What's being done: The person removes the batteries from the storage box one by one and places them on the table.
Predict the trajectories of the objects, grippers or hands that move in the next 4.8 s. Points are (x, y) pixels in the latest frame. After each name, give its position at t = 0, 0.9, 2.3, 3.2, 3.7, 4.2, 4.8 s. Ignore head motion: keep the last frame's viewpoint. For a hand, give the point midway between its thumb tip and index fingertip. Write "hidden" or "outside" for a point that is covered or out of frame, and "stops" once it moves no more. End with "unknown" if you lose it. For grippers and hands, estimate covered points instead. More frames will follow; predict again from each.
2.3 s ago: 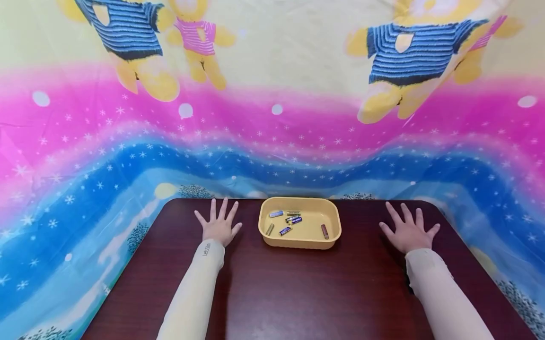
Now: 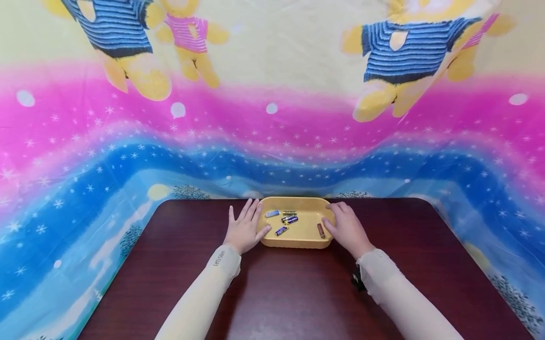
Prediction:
red battery: (321, 230) (321, 230) (319, 229) (314, 224) (312, 221) (310, 221) (307, 221)
right hand: (327, 214) (323, 224) (328, 230) (320, 231) (313, 223) (312, 222) (309, 221)

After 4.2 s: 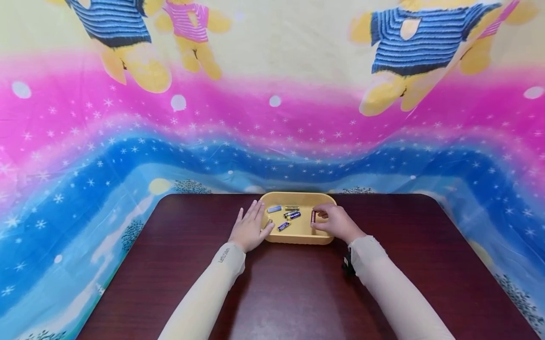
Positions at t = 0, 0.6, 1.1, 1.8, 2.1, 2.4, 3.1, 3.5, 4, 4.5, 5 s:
red battery: (313, 217) (309, 218) (303, 222) (286, 234) (277, 241) (272, 248) (264, 255) (260, 258) stops
right hand: (316, 218) (312, 218) (306, 223) (286, 237) (279, 242) (273, 249) (265, 257) (261, 260) stops

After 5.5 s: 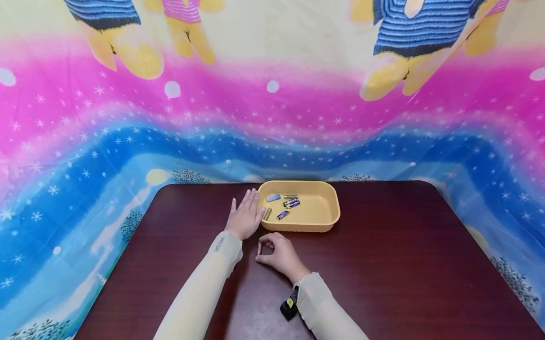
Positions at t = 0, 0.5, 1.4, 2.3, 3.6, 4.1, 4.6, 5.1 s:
right hand: (259, 251) (259, 250) (265, 241) (280, 216) (283, 211) stops

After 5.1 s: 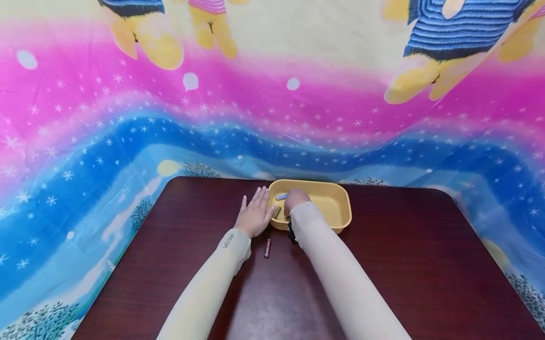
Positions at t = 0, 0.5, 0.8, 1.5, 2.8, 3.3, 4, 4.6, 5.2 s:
right hand: (290, 210) (294, 213) (290, 211) (292, 213) (297, 211) (298, 214) (296, 209) (295, 212) (292, 223)

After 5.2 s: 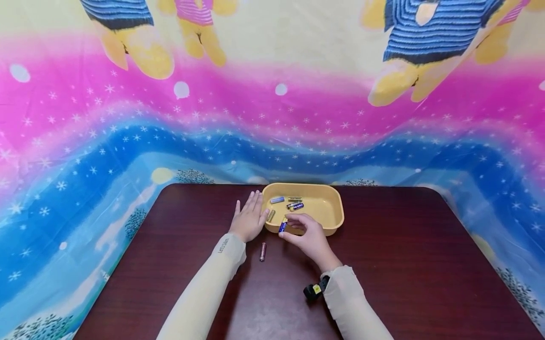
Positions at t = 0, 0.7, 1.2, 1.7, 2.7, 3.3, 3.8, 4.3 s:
blue and yellow battery: (284, 226) (277, 239) (273, 245) (270, 249) stops
right hand: (285, 225) (278, 240) (274, 246) (270, 251) stops

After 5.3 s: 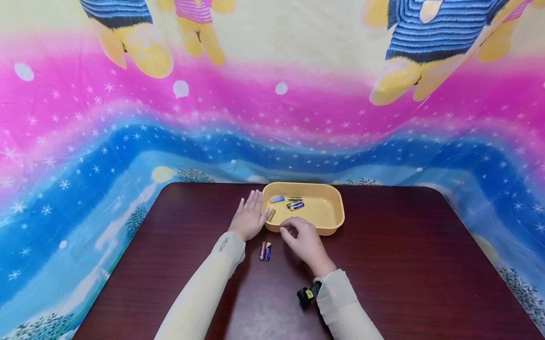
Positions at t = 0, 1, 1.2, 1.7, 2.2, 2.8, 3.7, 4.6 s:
right hand: (283, 229) (295, 203) (294, 202) (296, 201) (297, 209) stops

